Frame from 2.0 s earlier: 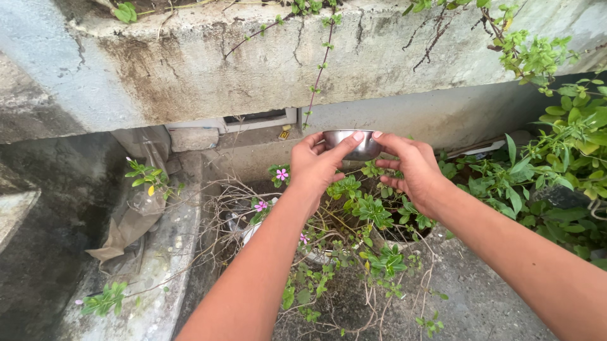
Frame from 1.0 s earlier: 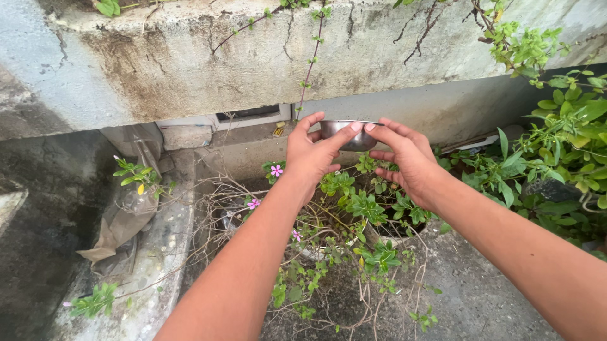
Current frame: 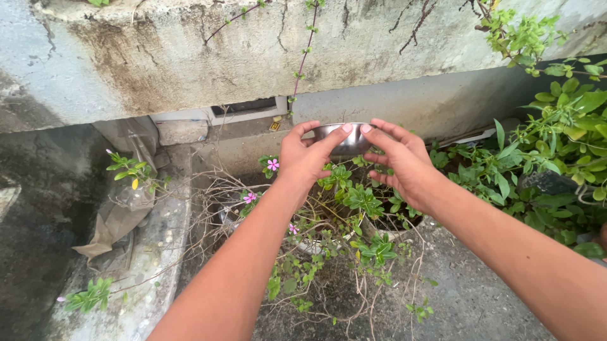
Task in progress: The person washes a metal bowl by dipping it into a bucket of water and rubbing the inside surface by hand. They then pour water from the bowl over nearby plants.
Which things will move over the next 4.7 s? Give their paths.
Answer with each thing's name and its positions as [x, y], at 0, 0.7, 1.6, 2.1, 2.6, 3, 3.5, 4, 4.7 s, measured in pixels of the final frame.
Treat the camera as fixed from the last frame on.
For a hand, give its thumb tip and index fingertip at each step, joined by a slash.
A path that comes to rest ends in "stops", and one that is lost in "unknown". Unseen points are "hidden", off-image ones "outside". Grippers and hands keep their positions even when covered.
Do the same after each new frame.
small steel bowl: [342, 139] [345, 150] [350, 162] [350, 163] [349, 150] [344, 142] [338, 136] [333, 133] [330, 128]
left hand: [346, 129]/[317, 126] [350, 144]/[321, 134] [353, 156]/[323, 150] [353, 157]/[325, 151] [351, 142]/[324, 140] [346, 133]/[323, 134] [336, 125]/[315, 130] [330, 120]/[314, 130] [323, 115]/[316, 134]
right hand: [366, 130]/[369, 124] [370, 138]/[374, 133] [374, 150]/[380, 142] [372, 154]/[375, 149] [370, 139]/[373, 138] [364, 131]/[368, 132] [355, 124]/[360, 130] [355, 122]/[357, 127] [353, 119]/[356, 124]

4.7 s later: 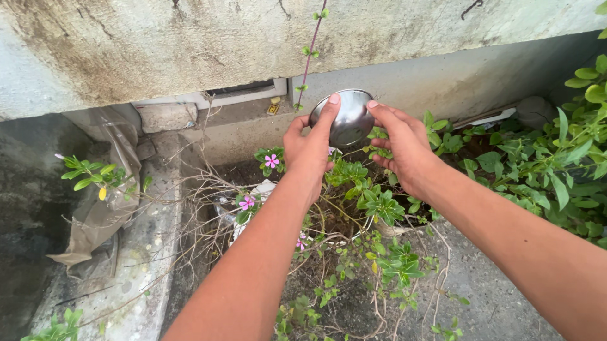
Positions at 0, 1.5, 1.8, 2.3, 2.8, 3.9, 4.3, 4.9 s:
small steel bowl: [342, 117] [345, 150] [345, 158] [352, 182] [367, 222] [381, 234] stops
left hand: [336, 101]/[324, 124] [325, 125]/[330, 147] [328, 151]/[314, 143] [334, 190]/[328, 171] [346, 227]/[340, 207] [355, 236]/[351, 221] [354, 240]/[351, 227] [350, 234]/[347, 222]
right hand: [373, 106]/[373, 110] [362, 128]/[359, 125] [368, 150]/[370, 139] [375, 190]/[377, 166] [391, 229]/[387, 208] [411, 246]/[403, 219] [413, 259]/[403, 220] [409, 254]/[400, 218]

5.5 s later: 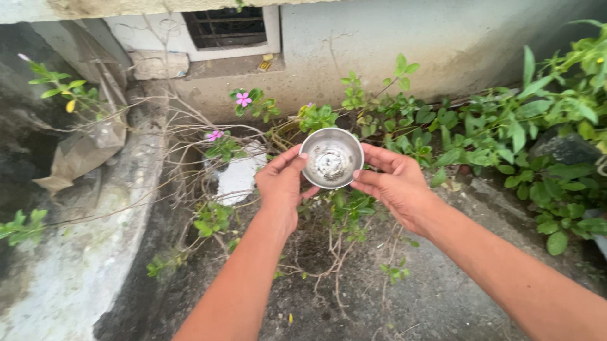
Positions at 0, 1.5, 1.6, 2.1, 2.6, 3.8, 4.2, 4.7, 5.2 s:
small steel bowl: [332, 158] [327, 197] [325, 199] [322, 222] [322, 251] outside outside outside outside
left hand: [305, 156]/[305, 148] [298, 197]/[297, 185] [296, 197]/[297, 185] [290, 219]/[290, 206] [293, 262]/[292, 235] outside outside outside outside
right hand: [357, 175]/[356, 147] [359, 212]/[354, 188] [358, 214]/[355, 191] [355, 236]/[351, 212] [351, 273]/[354, 241] outside outside outside outside

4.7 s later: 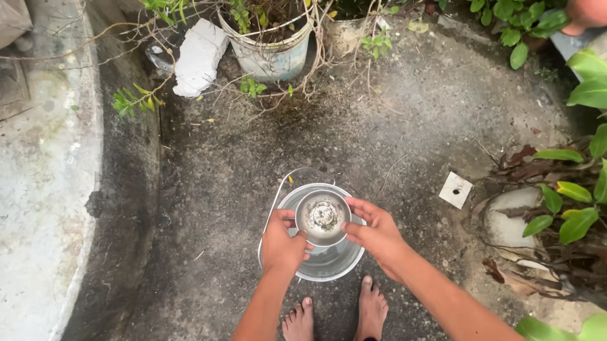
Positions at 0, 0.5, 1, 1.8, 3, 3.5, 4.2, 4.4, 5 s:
small steel bowl: [322, 217] [329, 224] [323, 231] [319, 236] [319, 216] [321, 213] [325, 217] [326, 211] [337, 156]
left hand: [303, 233]/[293, 215] [309, 243]/[297, 224] [304, 250]/[294, 230] [307, 247]/[300, 235] [306, 218]/[305, 215] [309, 213]/[308, 212] [313, 218]/[306, 205] [312, 214]/[304, 200] [316, 152]/[318, 138]
right hand: [344, 226]/[345, 201] [350, 232]/[349, 206] [339, 239]/[340, 213] [327, 247]/[339, 223] [336, 226]/[336, 207] [335, 222]/[337, 204] [342, 226]/[340, 205] [345, 219]/[341, 196] [362, 159]/[356, 140]

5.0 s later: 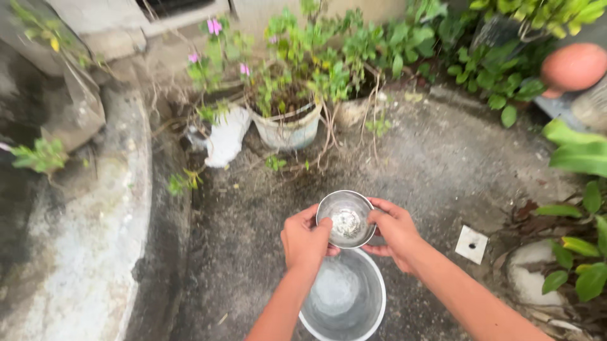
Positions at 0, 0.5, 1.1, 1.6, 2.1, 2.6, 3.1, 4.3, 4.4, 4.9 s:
small steel bowl: [346, 219] [326, 163] [304, 119] [303, 60] [295, 10] outside outside outside outside outside
left hand: [327, 219]/[328, 205] [305, 163]/[306, 152] [282, 115]/[281, 110] [279, 69]/[273, 66] [268, 10]/[270, 8] outside outside outside outside outside
right hand: [369, 220]/[363, 202] [351, 163]/[342, 146] [331, 112]/[323, 103] [308, 55]/[319, 40] [293, 30]/outside outside outside outside outside outside

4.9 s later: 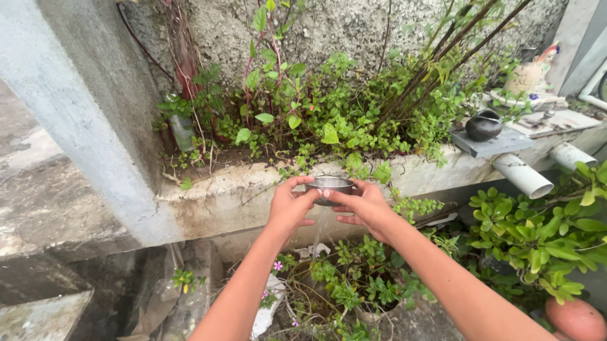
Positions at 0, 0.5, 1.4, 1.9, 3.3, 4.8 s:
small steel bowl: [331, 189] [329, 177] [328, 179] [328, 177] [325, 183] [334, 189]
left hand: [320, 193]/[313, 180] [318, 188]/[311, 172] [317, 176]/[312, 166] [317, 180]/[313, 167] [315, 195]/[294, 169] [324, 203]/[306, 178]
right hand: [328, 194]/[339, 184] [330, 192]/[349, 167] [330, 177]/[338, 176] [328, 182]/[339, 169] [328, 196]/[345, 172] [334, 204]/[352, 176]

